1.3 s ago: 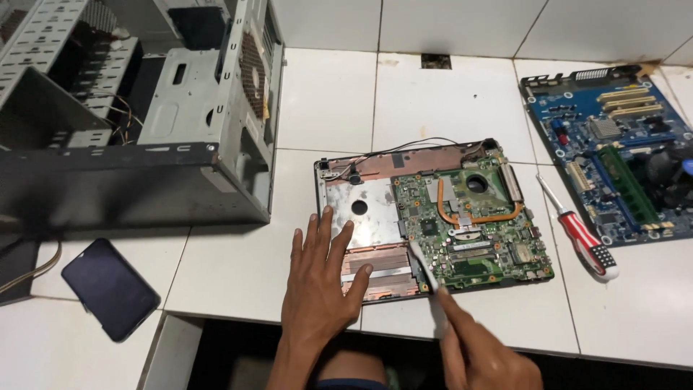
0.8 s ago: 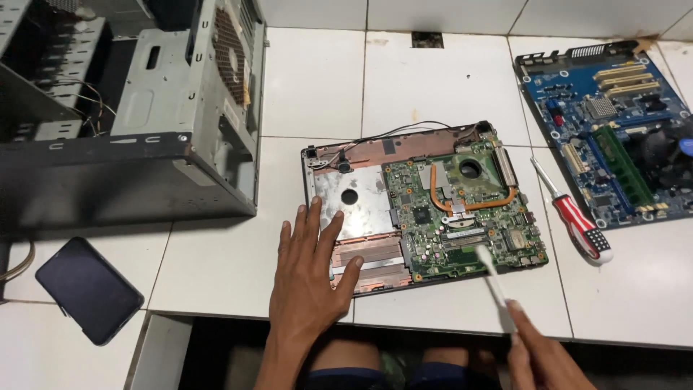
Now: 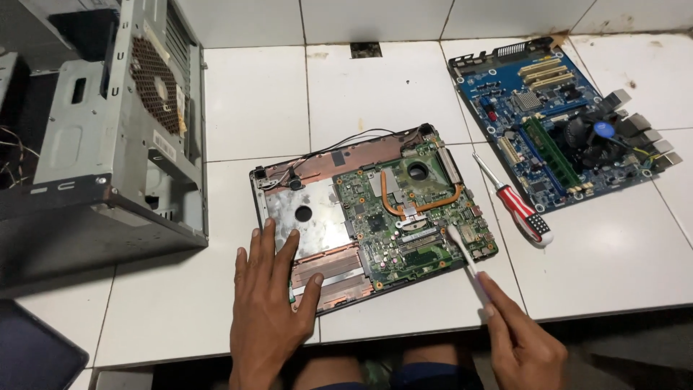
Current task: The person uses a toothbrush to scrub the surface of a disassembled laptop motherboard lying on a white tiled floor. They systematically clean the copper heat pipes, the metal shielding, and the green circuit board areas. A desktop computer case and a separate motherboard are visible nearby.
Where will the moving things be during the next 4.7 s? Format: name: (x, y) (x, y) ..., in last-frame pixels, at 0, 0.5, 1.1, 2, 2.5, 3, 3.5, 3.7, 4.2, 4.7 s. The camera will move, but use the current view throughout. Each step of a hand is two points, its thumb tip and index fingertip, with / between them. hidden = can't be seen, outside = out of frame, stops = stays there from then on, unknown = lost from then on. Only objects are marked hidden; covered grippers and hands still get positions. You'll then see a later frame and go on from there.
white toothbrush: (469, 260) (476, 243) (478, 270) (500, 255) (479, 213) (482, 225) (481, 222) (480, 223) (476, 216) (510, 230)
right hand: (492, 311)/(484, 283) (508, 290)/(492, 255) (518, 311)/(504, 280) (529, 302)/(517, 265) (492, 268)/(487, 235) (484, 272)/(488, 241) (481, 265)/(489, 237) (482, 263)/(489, 236) (471, 257)/(474, 227) (561, 276)/(529, 239)

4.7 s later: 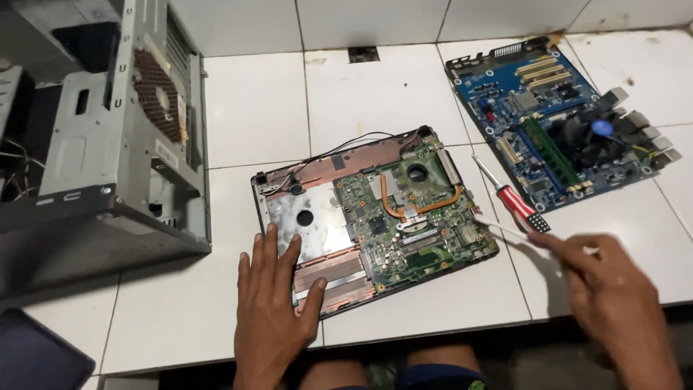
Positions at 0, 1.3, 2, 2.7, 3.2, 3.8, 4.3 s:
white toothbrush: (509, 230) (432, 199) (422, 181) (380, 191) (369, 188) (366, 194) (352, 246)
right hand: (561, 274)/(528, 239) (484, 204)/(463, 188) (460, 202)/(440, 184) (390, 234)/(386, 203) (386, 214)/(382, 193) (377, 231)/(372, 208) (375, 298)/(366, 260)

